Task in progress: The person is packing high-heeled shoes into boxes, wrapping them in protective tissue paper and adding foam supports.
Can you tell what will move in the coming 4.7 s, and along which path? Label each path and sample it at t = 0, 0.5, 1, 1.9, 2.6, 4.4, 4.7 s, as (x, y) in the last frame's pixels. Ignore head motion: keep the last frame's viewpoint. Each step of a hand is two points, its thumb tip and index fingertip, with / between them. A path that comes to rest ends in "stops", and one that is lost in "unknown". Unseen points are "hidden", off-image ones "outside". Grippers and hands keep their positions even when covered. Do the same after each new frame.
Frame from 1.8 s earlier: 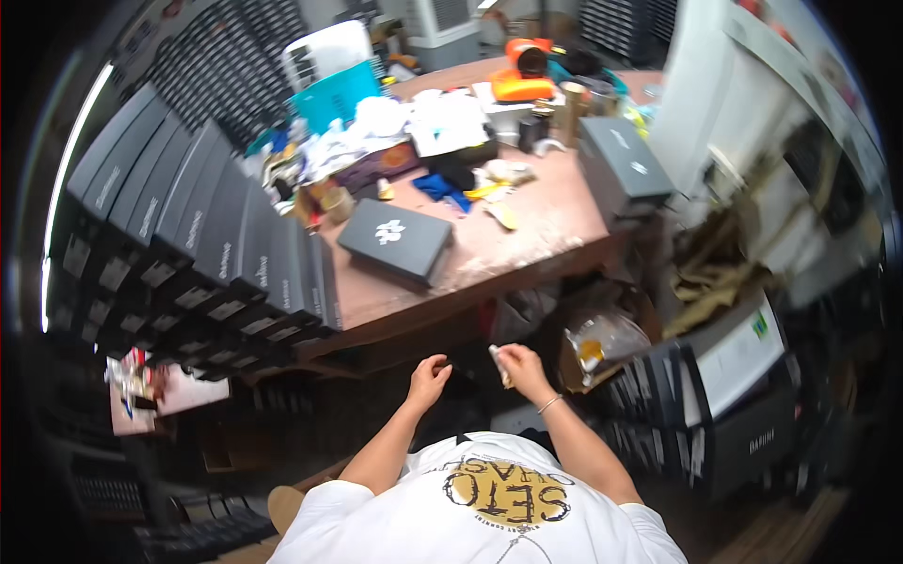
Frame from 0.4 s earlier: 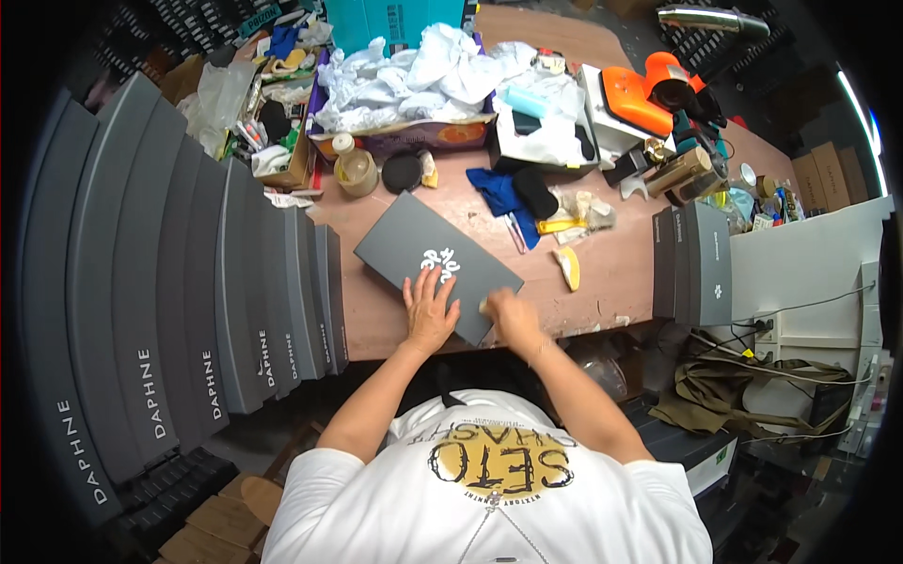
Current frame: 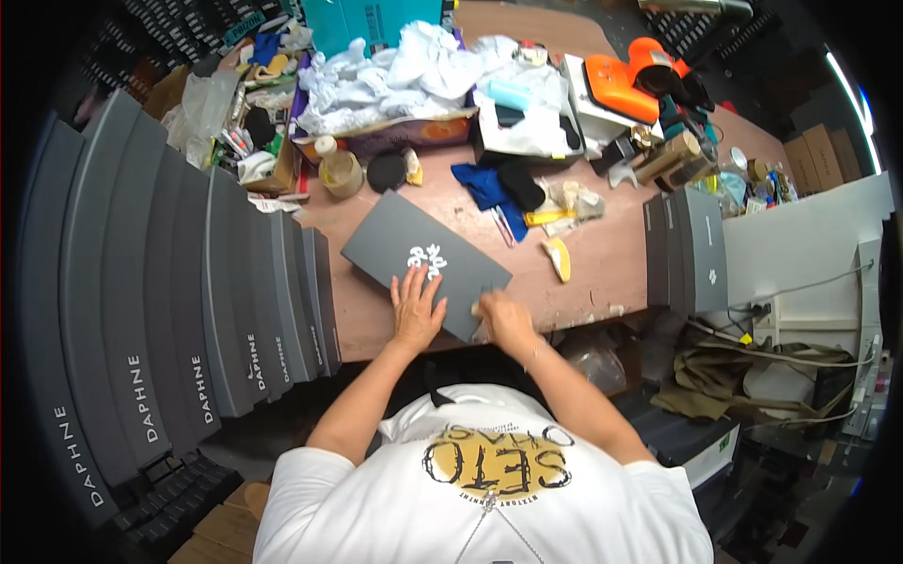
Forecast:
gray shoebox with white logo: (426, 264) (422, 267) (422, 267) (686, 245) (733, 241) stops
small yellowish cleaning rag: (477, 307) (467, 320) (469, 263) (426, 180) stops
left hand: (443, 299)/(438, 274) (419, 331)/(401, 301) (416, 335)/(400, 308) (607, 308)/(611, 276) (468, 389)/(455, 358) (368, 308)/(345, 276) (443, 300)/(432, 272)
right hand: (480, 308)/(484, 304) (469, 313)/(473, 309) (465, 267)/(471, 262) (707, 307)/(700, 278) unknown

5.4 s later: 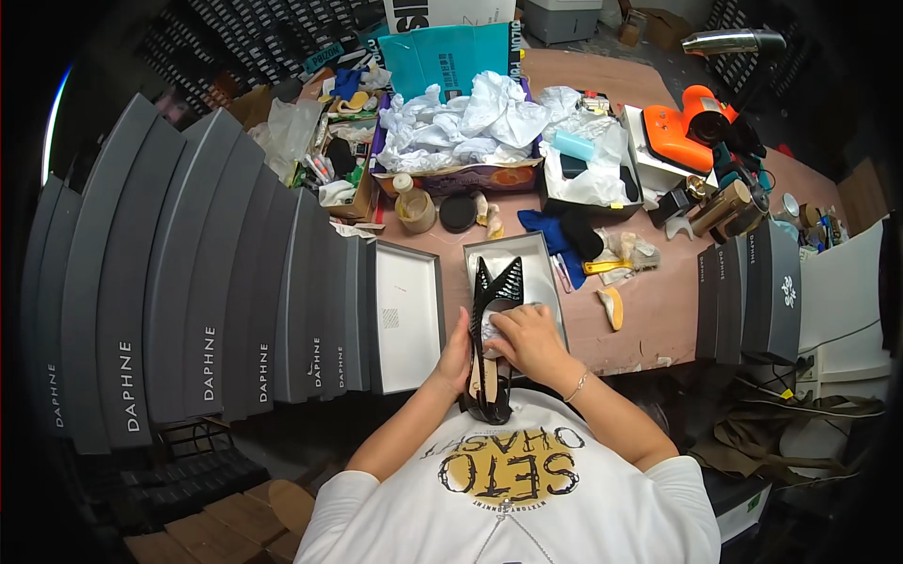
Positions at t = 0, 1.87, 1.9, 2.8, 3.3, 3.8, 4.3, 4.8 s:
black pointed high-heeled shoe: (481, 338) (467, 324) (464, 324) (425, 359) (468, 349) (513, 350) (502, 330) (559, 322)
black pointed high-heeled shoe: (504, 324) hidden hidden (462, 297) stops
crumpled white paper stuffing: (491, 327) (555, 321) (555, 321) (560, 275) (574, 232) (561, 265) stops
white foam shoe support: hidden (458, 310) (455, 312) (415, 350) (453, 333) (491, 333) (497, 320) (563, 312)
left hand: (459, 306)/(501, 311) (443, 322)/(477, 314) (445, 324)/(478, 315) (429, 368)/(430, 343) (470, 341)/(470, 336) (509, 369)/(474, 337) (497, 355)/(474, 318) (553, 349)/(530, 305)
right hand: (491, 346)/(494, 319) (550, 326)/(551, 313) (548, 324)/(549, 311) (553, 280)/(558, 264) (580, 221)/(588, 210) (500, 356)/(502, 339) (503, 332)/(507, 322) (552, 324)/(566, 303)

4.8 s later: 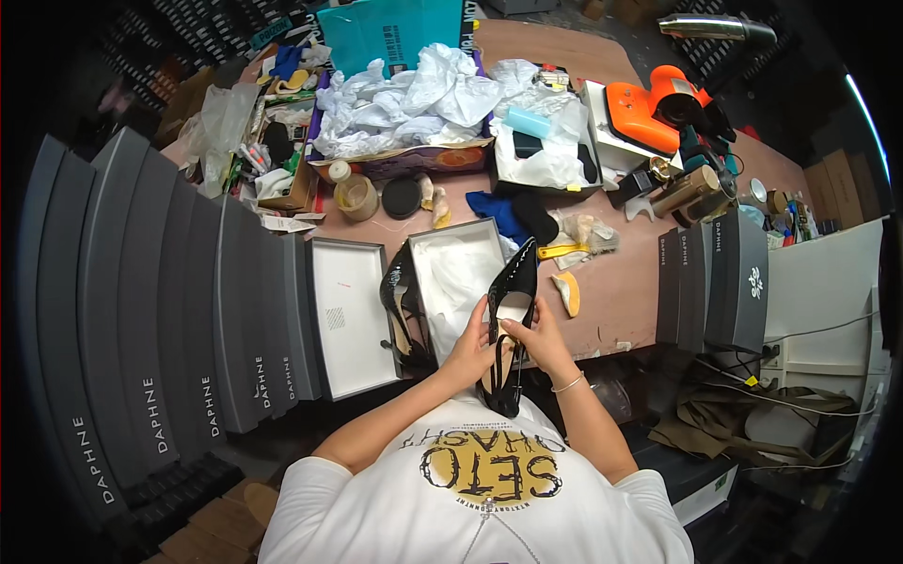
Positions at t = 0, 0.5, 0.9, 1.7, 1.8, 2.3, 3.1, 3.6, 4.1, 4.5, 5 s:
black pointed high-heeled shoe: (509, 324) (530, 319) (518, 319) (596, 292) (586, 327) stops
long white tissue sheet: (460, 289) (460, 289) (460, 289) (460, 289) (460, 289) (461, 274) (493, 280) (483, 277) (347, 159) (345, 232) (339, 253)
white tissue shoe bag: hidden hidden hidden hidden hidden (585, 231) (607, 227) (551, 220) (547, 201) stops
left hand: (506, 345)/(479, 297) (519, 346)/(503, 307) (510, 339)/(502, 306) (458, 370)/(456, 346) (453, 368)/(453, 359) (363, 311)/(364, 299) (450, 325)/(460, 300) (446, 252)/(437, 231) (294, 195)/(291, 181) (317, 260)/(339, 250) (308, 291)/(326, 285)
right hand: (504, 318)/(518, 294) (512, 321)/(519, 297) (507, 318)/(508, 312) (590, 285)/(609, 261) (512, 286)/(527, 244) (566, 220)/(562, 209) (620, 233)/(620, 230) (556, 263)/(561, 236) (484, 304)/(477, 291) (443, 272)/(438, 246) (445, 313)/(432, 289)

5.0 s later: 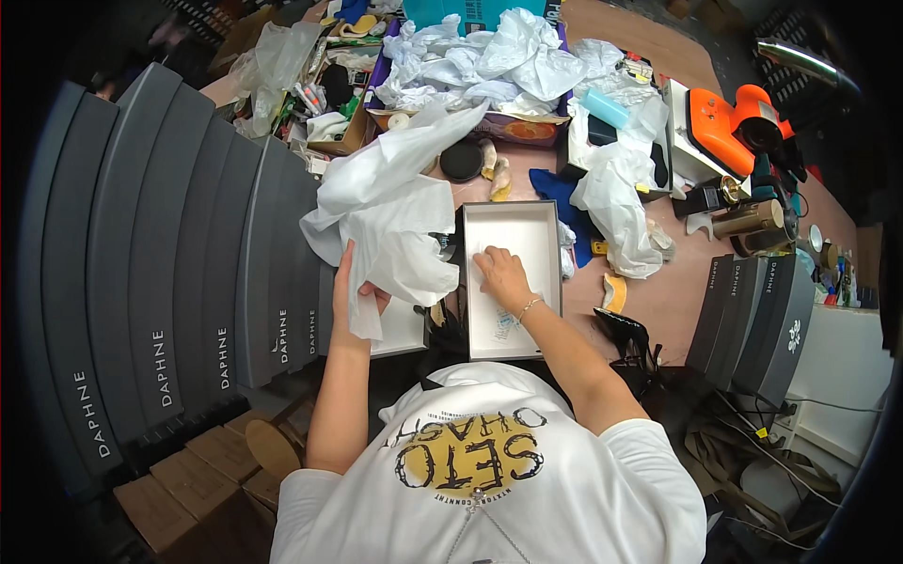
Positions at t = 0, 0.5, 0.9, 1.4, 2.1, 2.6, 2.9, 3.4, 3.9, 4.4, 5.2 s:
long white tissue sheet: (388, 211) (397, 235) (459, 244) (411, 244) (420, 263) (461, 214) (498, 258) (531, 264) (523, 286) (538, 266) (521, 281)
desiccant packets and paper tag: (508, 324) (508, 324) (508, 324) (527, 316) (554, 303) (567, 190) (584, 212) (687, 256) (512, 295) hidden hidden
left hand: (347, 244)/(369, 241) (351, 252)/(378, 247) (417, 249)/(442, 244) (414, 287)/(432, 282) (418, 289)/(439, 287) (466, 310)/(471, 286) (441, 305)/(441, 283) (419, 290)/(415, 266) (440, 278)/(426, 242) (494, 273)/(503, 268) (423, 320)/(399, 287)
right hand: (486, 288)/(477, 261) (486, 288)/(490, 286) (611, 390)/(618, 385) (501, 330)/(499, 292) (542, 303)/(537, 294) (574, 201)/(577, 182) (581, 209)/(581, 203) (676, 251)/(677, 244) (505, 304)/(512, 277) (516, 294)/(517, 275) (499, 324)/(513, 287)

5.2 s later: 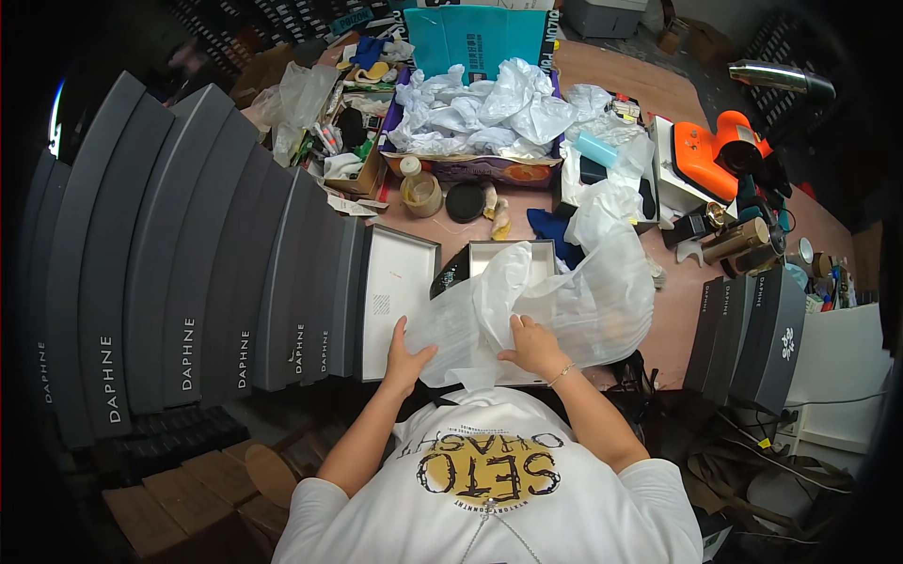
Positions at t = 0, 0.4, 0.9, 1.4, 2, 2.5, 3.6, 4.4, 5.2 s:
long white tissue sheet: (522, 310) (514, 312) (506, 300) (522, 299) (522, 300) (505, 304) (532, 321) (534, 309) (577, 286)
white tissue shoe bag: (604, 214) (604, 214) (604, 214) (604, 214) (604, 214) (604, 214) (604, 214) (618, 225) (528, 291)
left hand: (431, 345)/(408, 315) (402, 286)/(403, 243) (493, 331)/(477, 299) (490, 320)/(504, 321) (483, 291)/(457, 263) (445, 253)/(461, 248) (479, 278)/(524, 301) (526, 349)/(521, 329) (494, 298)/(486, 280)
right hand: (502, 351)/(514, 317) (493, 364)/(491, 325) (573, 312)/(581, 315) (548, 322)/(565, 300) (495, 344)/(493, 322) (529, 344)/(526, 326) (572, 329)/(563, 318) (620, 270)/(625, 263) (531, 331)/(532, 326)

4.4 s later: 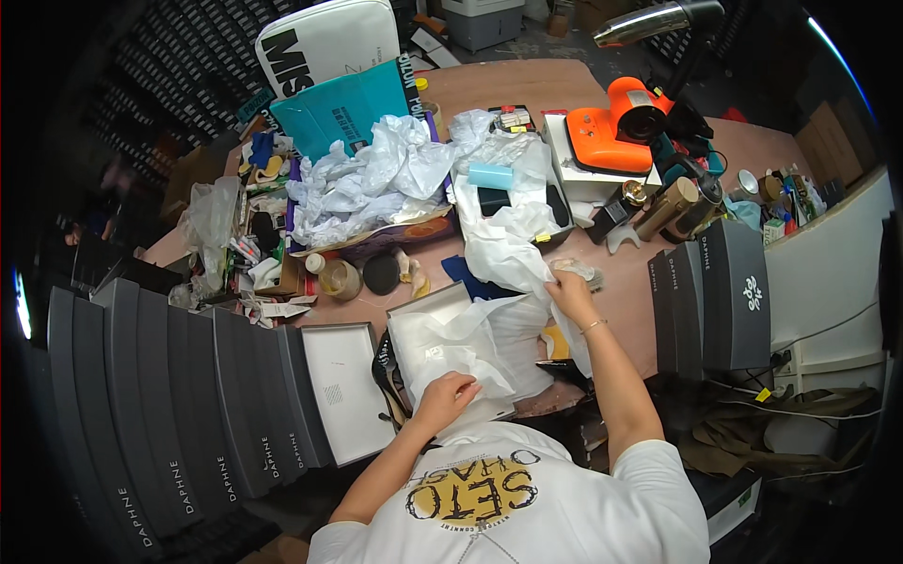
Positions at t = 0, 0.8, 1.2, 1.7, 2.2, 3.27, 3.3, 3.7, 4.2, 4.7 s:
long white tissue sheet: (477, 352) (507, 320) stops
white tissue shoe bag: (515, 258) (444, 356) (446, 369) (443, 381) (490, 396) (490, 359) (496, 363) (503, 347) (507, 340) (500, 355)
round wooden stool: (299, 556) (299, 556) (299, 556) (299, 556) (299, 556) (299, 556) (299, 556) (299, 556) (315, 554) (346, 551)
left hand: (476, 396)/(468, 378) (420, 367)/(414, 347) (419, 383)/(418, 369) (508, 427)/(516, 416) (451, 394)/(427, 362) (464, 414)/(461, 407) (444, 425)/(441, 419) (381, 538)/(381, 541) (342, 557)/(349, 552) (378, 549)/(380, 541)
right hand: (548, 288)/(552, 279) (471, 382)/(472, 376) (473, 370)/(477, 367) (433, 375)/(423, 360) (456, 394)/(448, 375) (462, 336)/(457, 326) (462, 343)/(459, 333) (475, 332)/(462, 318) (501, 360)/(484, 336) (494, 373)/(482, 354)

